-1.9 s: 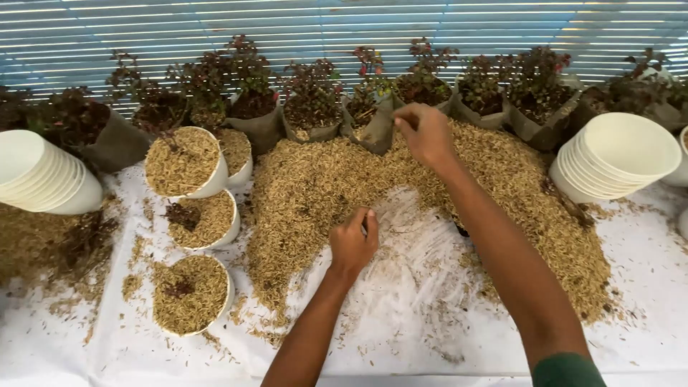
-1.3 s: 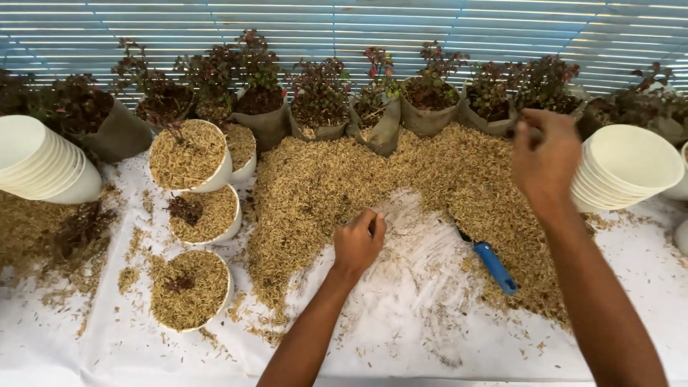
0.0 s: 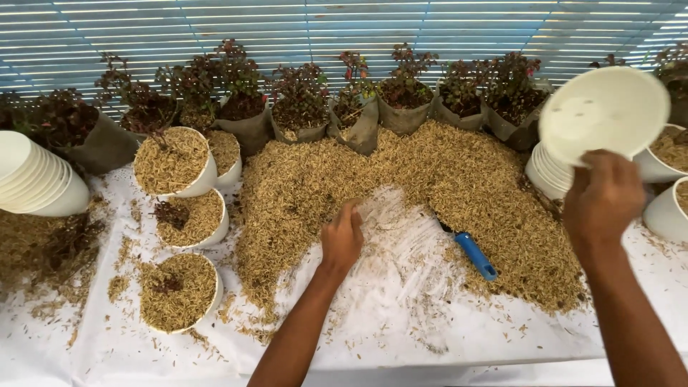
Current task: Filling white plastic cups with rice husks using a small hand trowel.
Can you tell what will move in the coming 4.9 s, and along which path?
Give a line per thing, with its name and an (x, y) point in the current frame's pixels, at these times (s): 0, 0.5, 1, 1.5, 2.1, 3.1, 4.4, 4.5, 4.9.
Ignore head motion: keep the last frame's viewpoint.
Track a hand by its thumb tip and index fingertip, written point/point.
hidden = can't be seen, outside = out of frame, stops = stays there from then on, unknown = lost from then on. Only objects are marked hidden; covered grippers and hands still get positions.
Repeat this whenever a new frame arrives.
white plastic cup: (602, 118) (402, 210) (403, 215) (397, 215) (395, 214) (386, 208) (395, 214) stops
blue-handled hand trowel: (456, 233) (456, 233) (457, 235) (459, 236) (464, 230) (462, 278) (471, 222) (473, 245) (464, 237)
left hand: (356, 210)/(360, 198) (391, 244)/(360, 189) (403, 252)/(380, 202) (398, 253)/(370, 197) (396, 248)/(365, 189) (388, 239)/(352, 186) (395, 247)/(364, 190) stops
right hand: (582, 154)/(589, 156) (417, 243)/(416, 237) (458, 255)/(477, 240) (454, 248)/(469, 255) (472, 253)/(482, 246) (476, 297)/(470, 277) (481, 248)/(485, 225) (486, 267)/(482, 247) (469, 256)/(470, 239)

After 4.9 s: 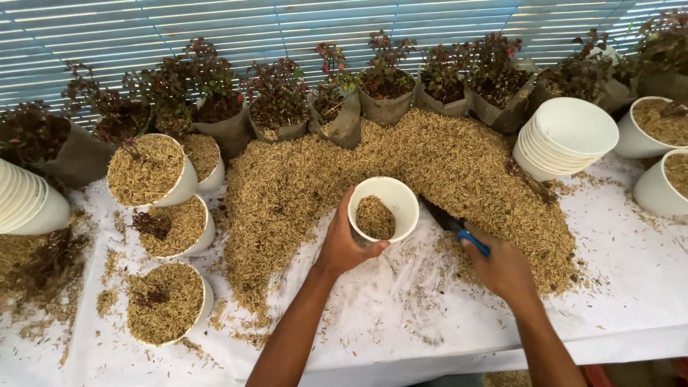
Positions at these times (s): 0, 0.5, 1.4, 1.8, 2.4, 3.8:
blue-handled hand trowel: (455, 227) (464, 211) (447, 167) (413, 194) (416, 193) (411, 193)
right hand: (460, 247)/(461, 229) (476, 239)/(476, 218) (430, 194)/(429, 173) (391, 197)/(386, 197) (391, 197)/(403, 188) (391, 194)/(392, 193)

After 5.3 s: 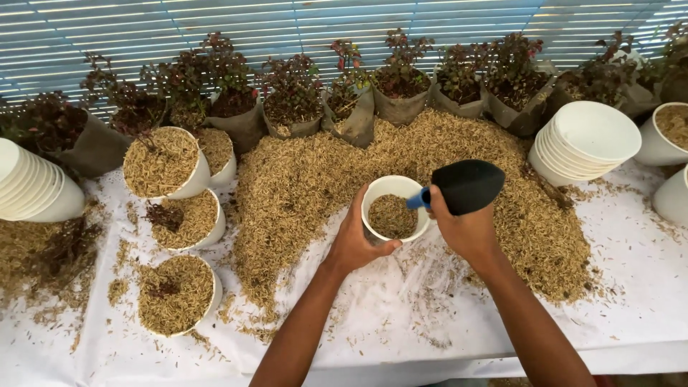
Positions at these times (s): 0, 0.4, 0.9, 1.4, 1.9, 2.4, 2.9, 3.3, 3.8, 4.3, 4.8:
blue-handled hand trowel: (451, 191) (445, 206) (423, 206) (439, 190) (442, 210) (429, 195) (430, 201) (450, 199) (431, 198) (491, 201) (485, 226)
right hand: (427, 184)/(425, 194) (425, 198)/(419, 213) (398, 208)/(400, 204) (416, 184)/(419, 188) (416, 205)/(414, 228) (409, 199)/(413, 187) (406, 206)/(411, 194) (426, 195)/(423, 214) (412, 201)/(414, 188) (483, 209)/(476, 190) (483, 258)/(482, 250)

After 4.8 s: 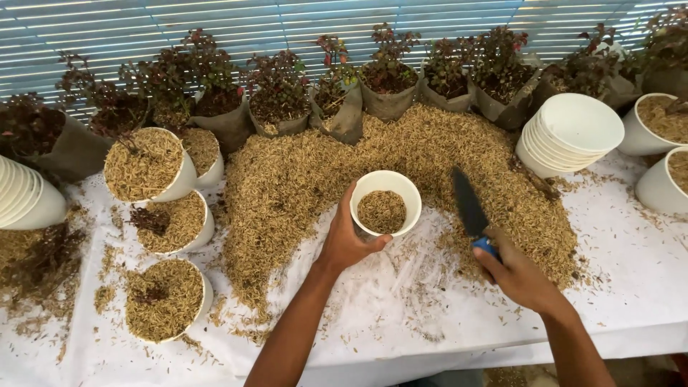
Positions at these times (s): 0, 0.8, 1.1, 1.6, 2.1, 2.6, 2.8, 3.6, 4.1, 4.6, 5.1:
blue-handled hand trowel: (475, 219) (454, 199) (470, 202) (446, 196) (472, 169) (440, 193) (464, 184) (444, 181) (452, 187) (431, 201) (433, 191)
right hand: (474, 252)/(473, 243) (451, 213)/(467, 212) (468, 225)/(485, 221) (451, 226)/(467, 215) (465, 195)/(460, 184) (427, 195)/(419, 195) (443, 185)/(436, 179) (422, 180)/(421, 189) (429, 188)/(430, 173) (398, 206)/(405, 190) (411, 194)/(423, 176)

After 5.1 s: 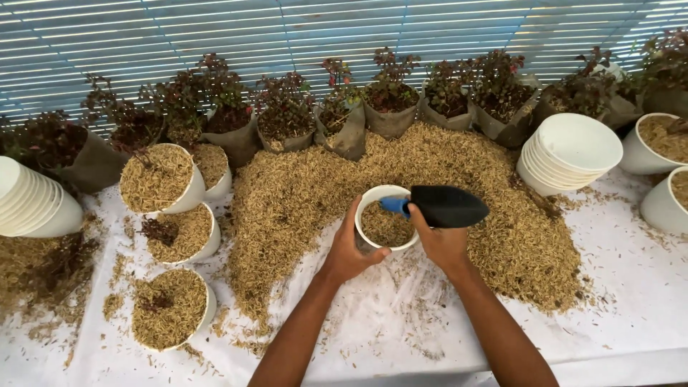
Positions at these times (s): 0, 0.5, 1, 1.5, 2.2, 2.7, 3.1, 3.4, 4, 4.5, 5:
blue-handled hand trowel: (430, 206) (430, 212) (425, 210) (418, 219) (420, 217) (438, 212) (426, 220) (414, 213) (440, 211) (425, 216) (432, 209)
right hand: (409, 209)/(421, 192) (408, 217)/(411, 201) (401, 214)/(414, 206) (398, 220)/(400, 210) (393, 222)/(406, 211) (414, 214)/(418, 204) (399, 224)/(402, 211) (391, 221)/(403, 206) (411, 209)/(419, 198) (392, 217)/(397, 208) (404, 219)/(412, 205)

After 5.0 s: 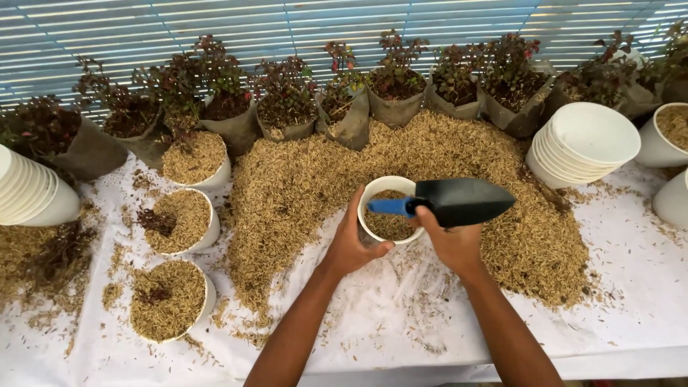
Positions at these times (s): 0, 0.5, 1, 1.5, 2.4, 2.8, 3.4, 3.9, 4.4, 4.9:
left hand: (396, 248)/(361, 187) (395, 249)/(364, 189) (395, 247)/(368, 192) (382, 243)/(374, 208) (370, 228)/(371, 212) (378, 243)/(372, 231) (385, 242)/(375, 232) (373, 226)/(375, 219) (381, 231)/(381, 225) (377, 226)/(378, 227)
right hand: (409, 213)/(417, 198) (416, 205)/(426, 188) (415, 209)/(421, 189) (425, 203)/(427, 183) (433, 193)/(424, 196) (408, 206)/(411, 214) (412, 204)/(408, 201) (406, 207)/(406, 195) (421, 201)/(423, 192) (419, 204)/(421, 189)

